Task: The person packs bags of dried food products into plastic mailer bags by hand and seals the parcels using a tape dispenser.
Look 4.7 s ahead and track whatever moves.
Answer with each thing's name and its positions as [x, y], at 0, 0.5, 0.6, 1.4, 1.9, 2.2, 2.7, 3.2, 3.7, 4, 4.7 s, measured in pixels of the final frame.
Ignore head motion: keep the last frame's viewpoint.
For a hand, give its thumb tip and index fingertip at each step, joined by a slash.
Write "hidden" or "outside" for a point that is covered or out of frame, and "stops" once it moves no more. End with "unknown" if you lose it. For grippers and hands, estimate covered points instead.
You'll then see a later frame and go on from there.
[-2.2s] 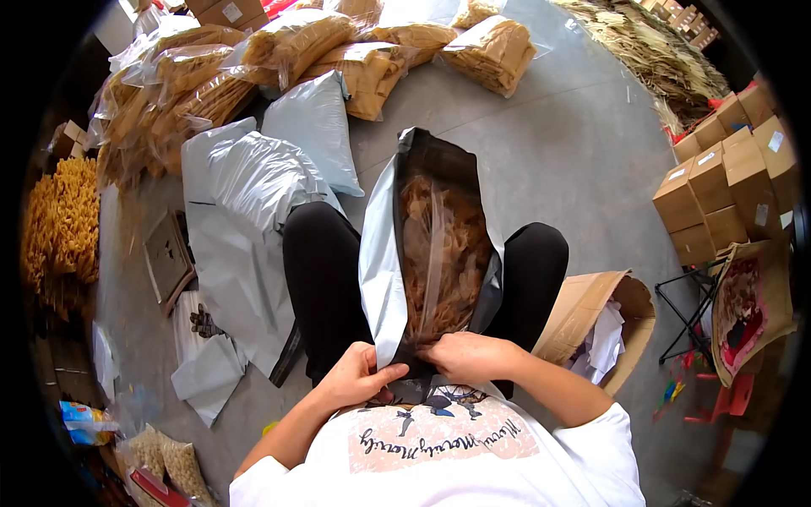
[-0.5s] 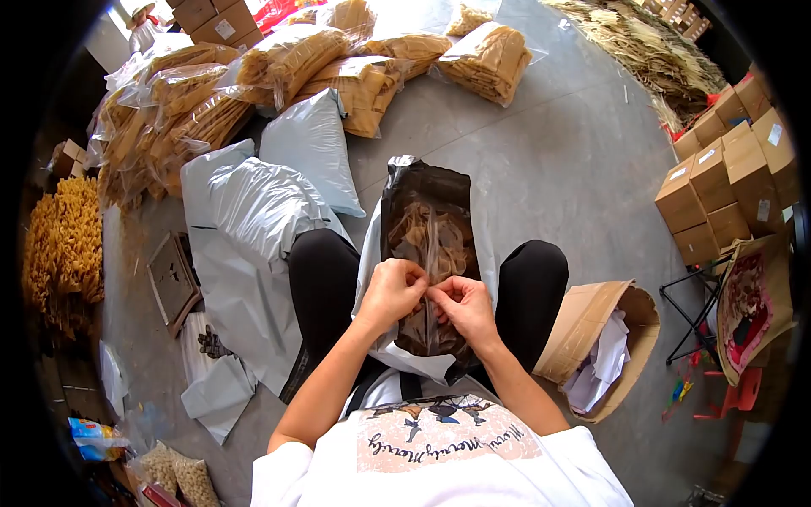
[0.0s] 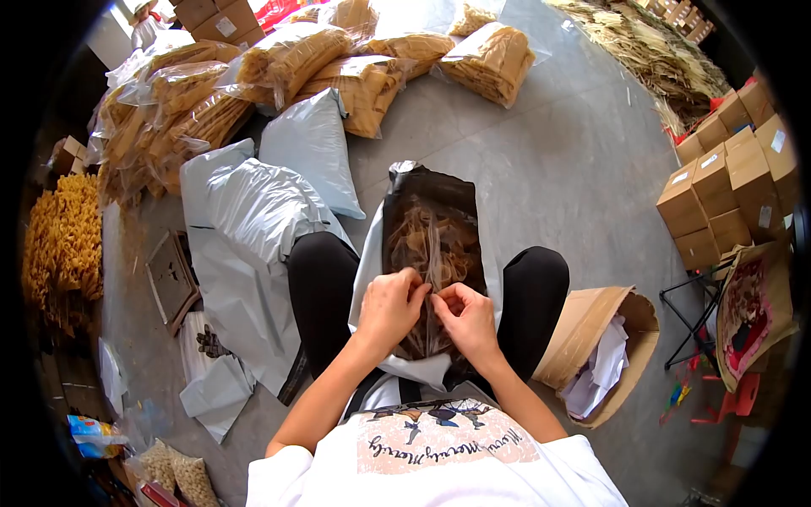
grey plastic mailer bag: [424, 275] [422, 286] [420, 286] [432, 292] [432, 292] [433, 288] [432, 283] [432, 282] [428, 278] [428, 278] [422, 283]
clear bag of brown dried food: [432, 273] [422, 286] [419, 288] [430, 320] [429, 333] [430, 298] hidden hidden hidden hidden hidden
left hand: [420, 284]/[413, 280] [376, 228]/[373, 221] [388, 230]/[384, 226] [447, 276]/[424, 284] [442, 277]/[430, 282] [435, 272]/[409, 287] [459, 287]/[438, 294] [469, 278]/[451, 288] [470, 293]/[456, 297] [462, 300]/[458, 300] [461, 300]/[460, 296]
right hand: [434, 295]/[439, 302] [411, 299]/[415, 260] [408, 299]/[412, 261] [465, 290]/[470, 263] [458, 285]/[460, 254] [457, 280]/[485, 243] [413, 289]/[418, 257] [449, 287]/[454, 243] [412, 329]/[417, 301] [415, 334]/[416, 318] [455, 236]/[447, 215]

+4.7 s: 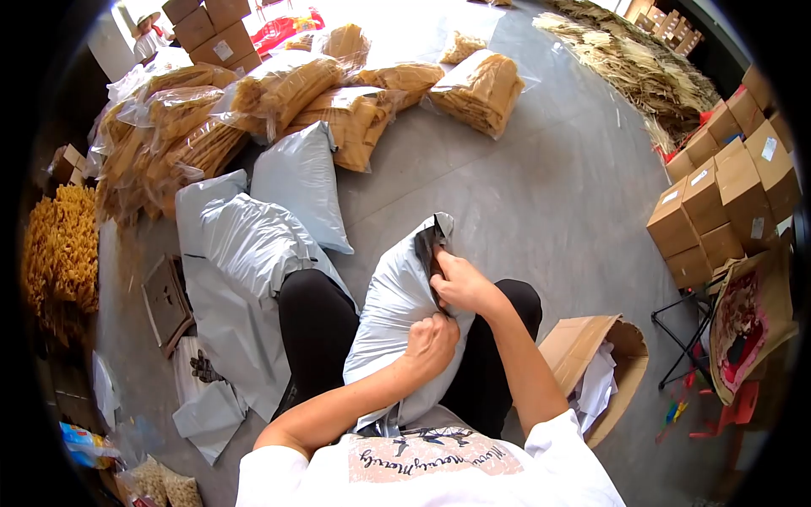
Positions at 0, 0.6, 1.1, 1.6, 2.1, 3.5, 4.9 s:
left hand: [444, 337]/[443, 333] [442, 337]/[441, 335] [442, 335]/[441, 335] [443, 334]/[442, 334] [444, 334]/[442, 334] [449, 342]/[449, 343] [398, 415]/[388, 378]
right hand: [436, 277]/[430, 256] [441, 240]/[435, 239] [447, 258]/[435, 236] [426, 239]/[435, 227] [434, 235]/[435, 231] [485, 259]/[497, 263] [448, 384]/[444, 371]

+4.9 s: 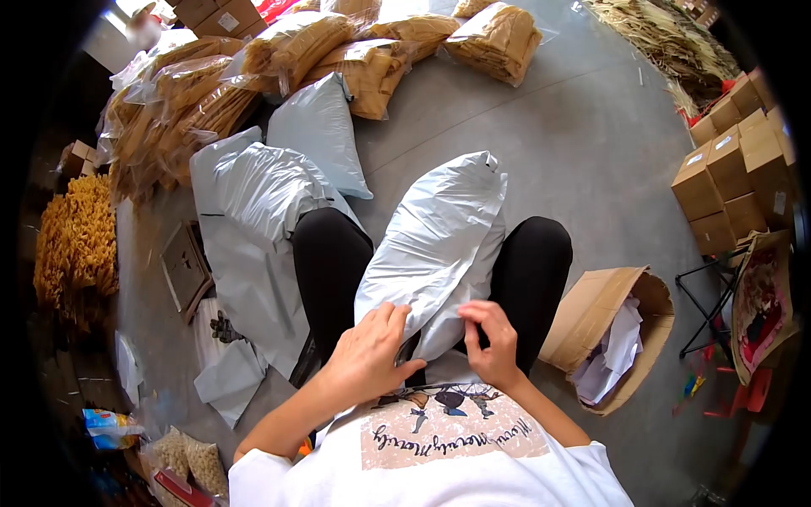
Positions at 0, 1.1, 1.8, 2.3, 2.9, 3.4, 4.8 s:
grey plastic mailer bag: [433, 256] [428, 257] [426, 255] [427, 255] [425, 254] [429, 253] [406, 252]
thin adhesive liner strip: hidden hidden hidden [497, 299] [640, 358] hidden hidden
left hand: [415, 357]/[405, 314] [419, 348]/[417, 351] [439, 361]/[445, 351] [439, 364]/[446, 352] [445, 356]/[446, 349] [459, 322]/[470, 277] [260, 348]/[264, 347]
right hand: [471, 324]/[466, 309] [436, 360]/[432, 338] [495, 268]/[486, 250] [525, 300]/[508, 309] [685, 381]/[693, 370] [602, 342]/[607, 324] [380, 179]/[372, 163]

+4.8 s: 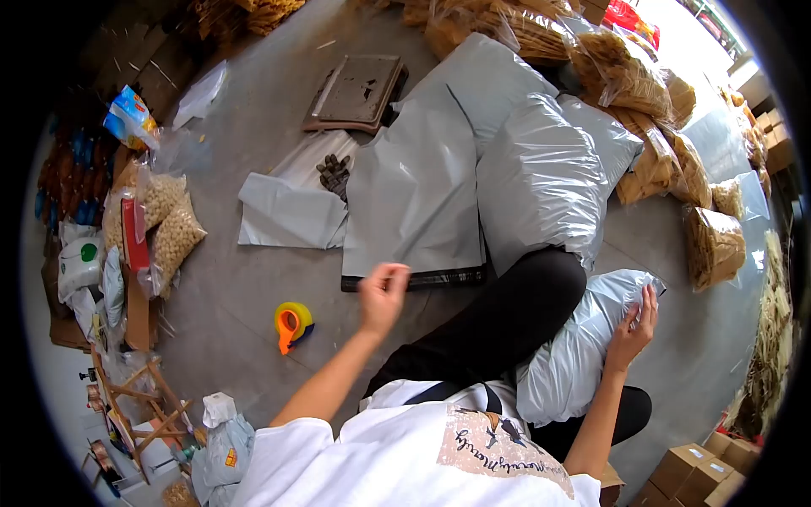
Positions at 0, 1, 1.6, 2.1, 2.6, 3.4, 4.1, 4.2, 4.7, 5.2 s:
grey plastic mailer bag: [580, 345] [605, 336] [605, 336] [605, 336] [578, 336] stops
blue and orange tape dispenser with yellow roll: [293, 326] [326, 323] [597, 425] [590, 446] [614, 454] [640, 428] [628, 418] [629, 421] [631, 438] [631, 439]
left hand: [404, 271]/[406, 273] [341, 318]/[328, 308] [531, 447]/[559, 444] [574, 467]/[596, 472] [644, 319]/[657, 278] [661, 296]/[653, 270] [655, 389]/[653, 381] [653, 393]/[652, 385] [669, 310]/[660, 327] [359, 258]/[364, 238]
right hand: [637, 302]/[645, 286] [503, 398]/[492, 389] [529, 454]/[586, 436] [546, 471]/[578, 452] [599, 486]/[612, 452] [639, 459]/[634, 426] [620, 449]/[620, 420] [621, 453]/[620, 424] [630, 472]/[630, 432] [632, 474]/[630, 438]

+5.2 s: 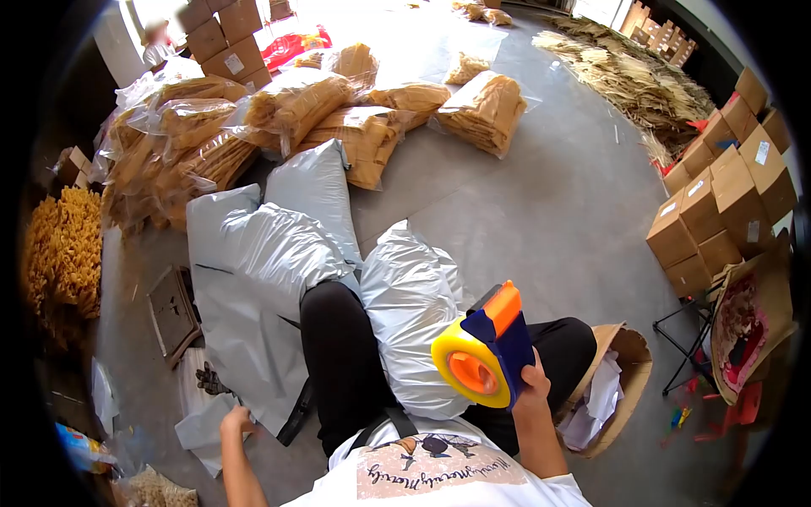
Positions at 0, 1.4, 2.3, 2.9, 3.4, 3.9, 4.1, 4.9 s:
grey plastic mailer bag: [413, 319] [413, 319] [415, 330] [421, 327] [429, 292] [406, 260] [411, 260] [419, 260]
blue and orange tape dispenser with yellow roll: [485, 349] [446, 348] [457, 356] [469, 427] [479, 367] [454, 299] [460, 340] [466, 334]
left hand: [252, 420]/[244, 405] [391, 179]/[385, 181] [432, 264]/[425, 249] [419, 382]/[435, 330] [434, 355]/[431, 299] [388, 241]/[393, 204] [383, 233]/[393, 206] [385, 234]/[411, 211]
right hand: [530, 367]/[492, 344] [472, 376]/[461, 363] [485, 366]/[463, 361] [483, 437]/[470, 430] [502, 347]/[481, 353] [469, 305]/[460, 305] [467, 343]/[466, 345] [472, 333]/[473, 338]

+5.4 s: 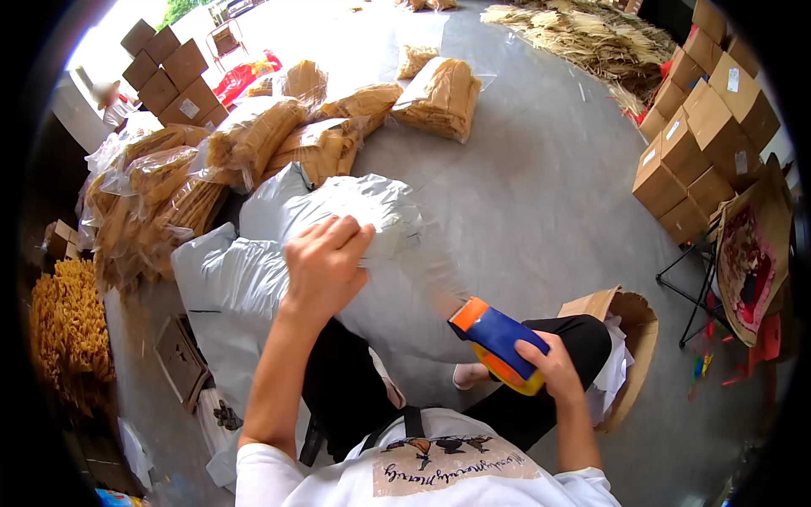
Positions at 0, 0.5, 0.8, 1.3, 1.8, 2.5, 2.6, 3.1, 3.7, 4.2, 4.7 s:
grey plastic mailer bag: [387, 273] outside [479, 481] [478, 421] [390, 390] [329, 362] [319, 345] [304, 328] [268, 355] [439, 310] hidden
blue and orange tape dispenser with yellow roll: [499, 345] [610, 415] [630, 389] [628, 412] [636, 404] [564, 343] [536, 323] [540, 384] [514, 396] [697, 385] [586, 464]
left hand: [352, 258]/[373, 228] [249, 367]/[320, 303] [258, 373]/[349, 341] [267, 368]/[343, 329] unknown
right hand: [521, 344]/[512, 346] [659, 429]/[634, 410] [699, 377]/[669, 364] [667, 409]/[639, 403] [669, 410]/[647, 396] [655, 339]/[611, 317] [643, 308]/[590, 285] [575, 386]/[551, 372] [545, 400]/[513, 385] [724, 408]/[704, 340] outside/[636, 441]

